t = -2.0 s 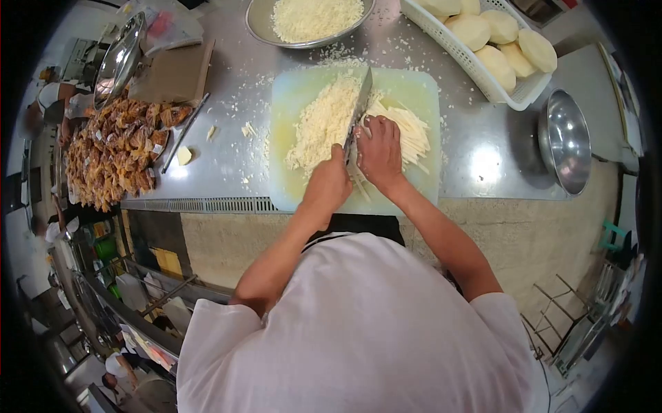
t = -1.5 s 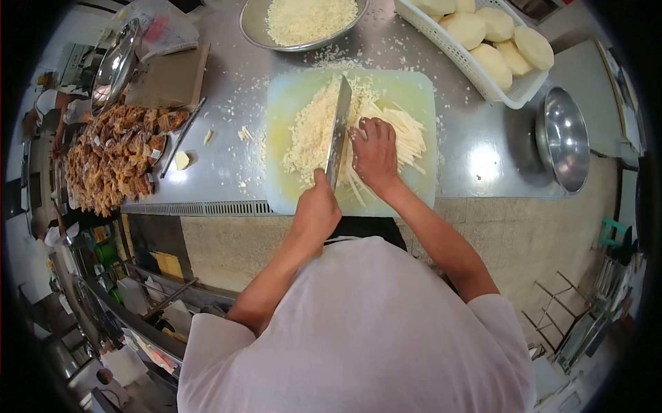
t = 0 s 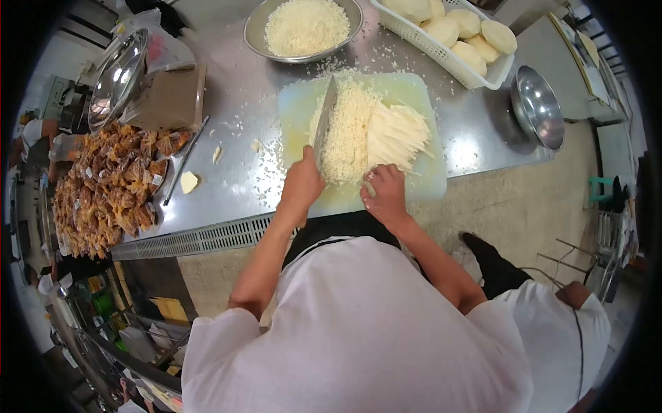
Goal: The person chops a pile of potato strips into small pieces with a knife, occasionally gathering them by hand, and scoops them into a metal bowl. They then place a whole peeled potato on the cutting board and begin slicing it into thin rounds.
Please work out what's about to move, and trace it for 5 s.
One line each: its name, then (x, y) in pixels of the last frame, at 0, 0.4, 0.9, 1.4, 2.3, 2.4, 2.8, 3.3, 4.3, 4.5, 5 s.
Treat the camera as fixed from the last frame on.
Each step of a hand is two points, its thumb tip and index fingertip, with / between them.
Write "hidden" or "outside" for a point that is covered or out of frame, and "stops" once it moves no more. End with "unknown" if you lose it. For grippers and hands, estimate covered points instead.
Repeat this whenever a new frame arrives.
steel cleaver with wooden handle: (325, 117) (309, 117) (320, 119) (324, 136) (382, 107) (386, 106) (391, 102) (384, 116) (372, 111) (374, 118) (382, 117)
bunch of potato strips: (395, 134) (395, 134) (396, 134) (391, 141) (404, 139) (405, 140) (405, 141) (405, 141) (413, 141) stops
pile of diced potato: (345, 132) (336, 131) (344, 133) (366, 111) stops
left hand: (312, 166)/(310, 153) (294, 160)/(291, 146) (306, 166)/(306, 152) (337, 173)/(332, 169) (354, 156)/(353, 144) (354, 153)/(356, 144) (365, 146)/(364, 137) (358, 171)/(355, 159) (352, 166)/(350, 157) (356, 174)/(353, 162) (370, 170)/(364, 160)
right hand: (368, 187)/(369, 179) (344, 175)/(347, 174) (391, 175)/(391, 168) (395, 109)/(393, 105) (387, 120)/(389, 112) (387, 122)/(387, 113) (388, 121)/(389, 112) (388, 122)/(391, 112) (397, 133)/(396, 124) (385, 145)/(382, 134) (384, 148)/(380, 133)

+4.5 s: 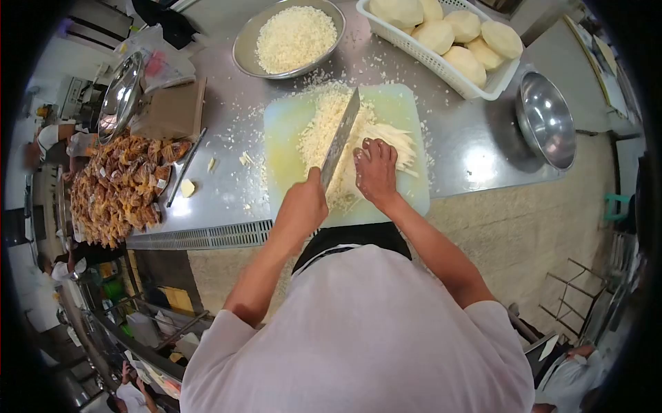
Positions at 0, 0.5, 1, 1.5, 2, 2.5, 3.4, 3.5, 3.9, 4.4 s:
steel cleaver with wooden handle: (340, 137) (356, 134) (346, 154) (351, 133) (341, 135) (360, 127) (369, 131) (365, 135) (360, 135) (345, 128)
bunch of potato strips: (385, 153) (385, 155) (385, 155) (375, 168) (374, 165) (383, 166) (383, 166) (384, 165) (382, 165) (386, 170)
left hand: (320, 193)/(317, 181) (341, 188)/(336, 178) (336, 207)/(329, 198) (336, 183)/(333, 170) (326, 189)/(321, 180) (333, 173)/(334, 160) (343, 179)/(341, 169) (335, 182)/(335, 170) (331, 191)/(329, 179) (322, 181)/(320, 168)
right hand: (361, 162)/(357, 151) (361, 165)/(355, 150) (361, 164)/(355, 149) (379, 130)/(376, 118) (383, 137)/(379, 123) (375, 137)/(374, 127) (376, 140)/(376, 128) (375, 139)/(376, 128) (375, 138)/(376, 125) (382, 142)/(378, 133)

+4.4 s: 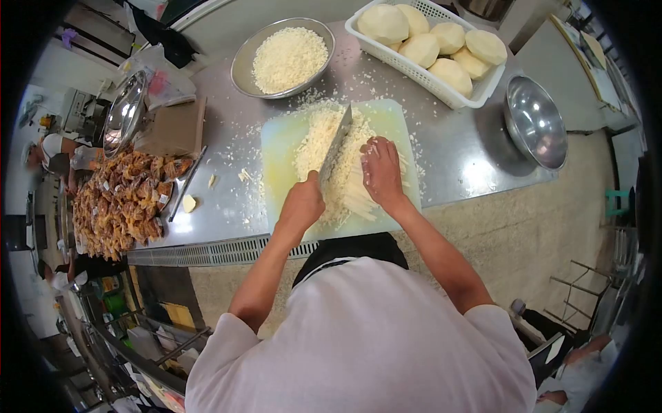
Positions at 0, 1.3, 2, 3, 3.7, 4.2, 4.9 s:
steel cleaver with wooden handle: (336, 144) (352, 151) (347, 146) (367, 141) (361, 140) (360, 146) (359, 157)
left hand: (315, 194)/(314, 182) (341, 200)/(334, 193) (329, 192)/(325, 181) (336, 190)/(337, 178) (336, 190)/(334, 179) (336, 192)/(335, 178) (344, 202)/(340, 194)
right hand: (371, 155)/(367, 147) (363, 170)/(358, 157) (379, 150)/(377, 142) (373, 154)/(374, 144) (376, 151)/(376, 142) (370, 169)/(369, 156) (369, 171)/(365, 159)

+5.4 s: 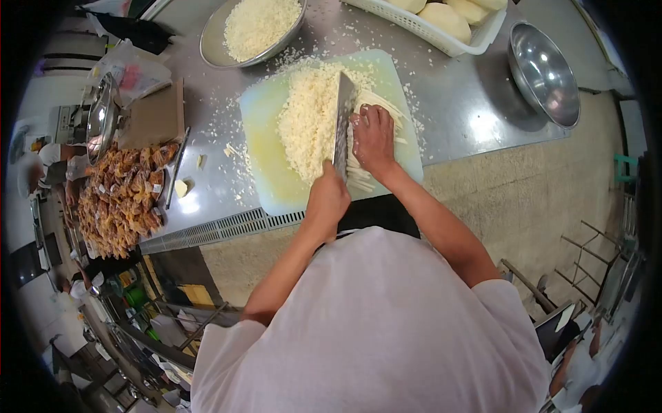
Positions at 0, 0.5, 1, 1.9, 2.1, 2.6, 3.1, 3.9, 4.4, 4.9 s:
steel cleaver with wooden handle: (343, 124) (330, 108) (355, 97) (363, 104) (358, 106) (331, 104) (284, 102) (292, 102) (268, 161) (305, 104)
bunch of potato strips: (374, 140) (366, 141) (373, 144) (373, 147) (372, 148) (368, 148) (368, 137) (347, 148) (363, 142) (376, 132)
pile of diced potato: (311, 118) (311, 118) (311, 118) (311, 118) (311, 118) (311, 118) (311, 118) (310, 140) (316, 120) (316, 120)
left hand: (340, 176)/(333, 170) (321, 163)/(314, 154) (333, 153)/(333, 142) (337, 163)/(335, 154) (329, 163)/(328, 151) (314, 159)/(310, 150) (281, 169)/(276, 156) (274, 153)/(275, 141) (283, 198)/(281, 190) (300, 164)/(295, 157)
right hand: (358, 130)/(354, 115) (375, 98)/(372, 86) (370, 115)/(367, 106) (370, 115)/(371, 105) (370, 115)/(369, 103) (374, 113)/(371, 107) (367, 83)/(360, 72) (317, 113)/(309, 109) (350, 182)/(355, 114) (356, 158)/(365, 104)

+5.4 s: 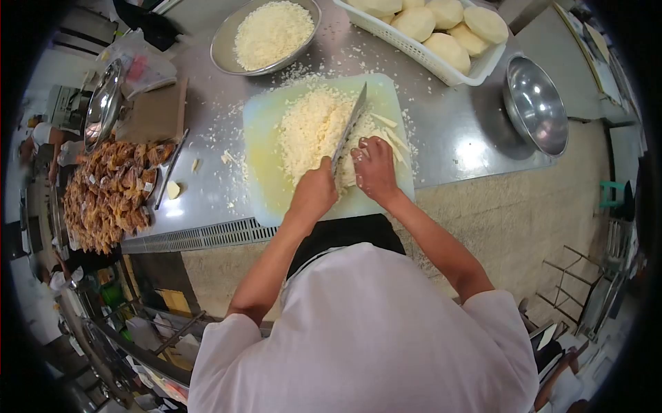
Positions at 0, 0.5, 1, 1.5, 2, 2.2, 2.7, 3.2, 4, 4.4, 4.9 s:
steel cleaver with wooden handle: (350, 125) (348, 143) (354, 129) (343, 134) (342, 125) (342, 127) (366, 133) (372, 128) (364, 140) (357, 132) (361, 126)
left hand: (326, 180)/(324, 168) (331, 199)/(327, 191) (346, 184)/(340, 174) (334, 190)/(329, 182) (326, 176)/(321, 164) (326, 178)/(321, 165) (328, 190)/(329, 177) (345, 178)/(345, 169) (340, 197)/(337, 190) (336, 184)/(332, 174) (335, 176)/(330, 159)
right hand: (356, 160)/(353, 149) (358, 162)/(353, 149) (360, 163)/(353, 149) (365, 169)/(362, 157) (371, 156)/(377, 138) (375, 144)/(377, 129) (372, 151)/(372, 139) (371, 152)/(372, 140) (373, 151)/(372, 138) (387, 137)/(390, 123) (391, 146)/(390, 135)

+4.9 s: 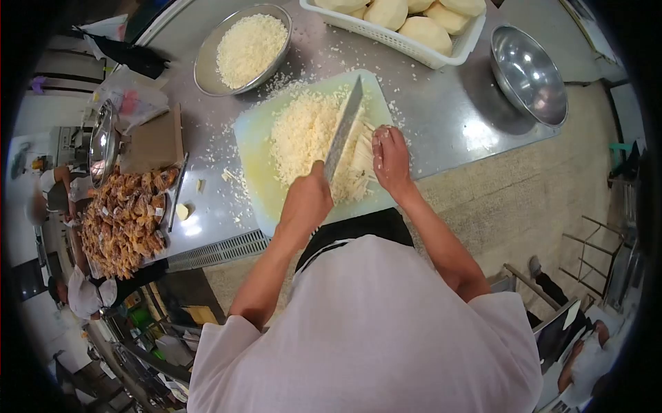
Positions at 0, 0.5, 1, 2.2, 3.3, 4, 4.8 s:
steel cleaver with wooden handle: (343, 127) (365, 131) (361, 136) (268, 138) (253, 197) (319, 131) (343, 139)
left hand: (324, 181)/(318, 164) (342, 176)/(340, 168) (336, 195)/(334, 184) (269, 197)/(264, 188) (272, 230)/(268, 223) (314, 186)/(311, 181) (348, 194)/(339, 189)
right hand: (379, 142)/(375, 131) (373, 147)/(370, 133) (371, 146)/(367, 136) (349, 102)/(344, 84) (344, 197)/(352, 140) (366, 161)/(361, 150) (358, 159)/(354, 150)

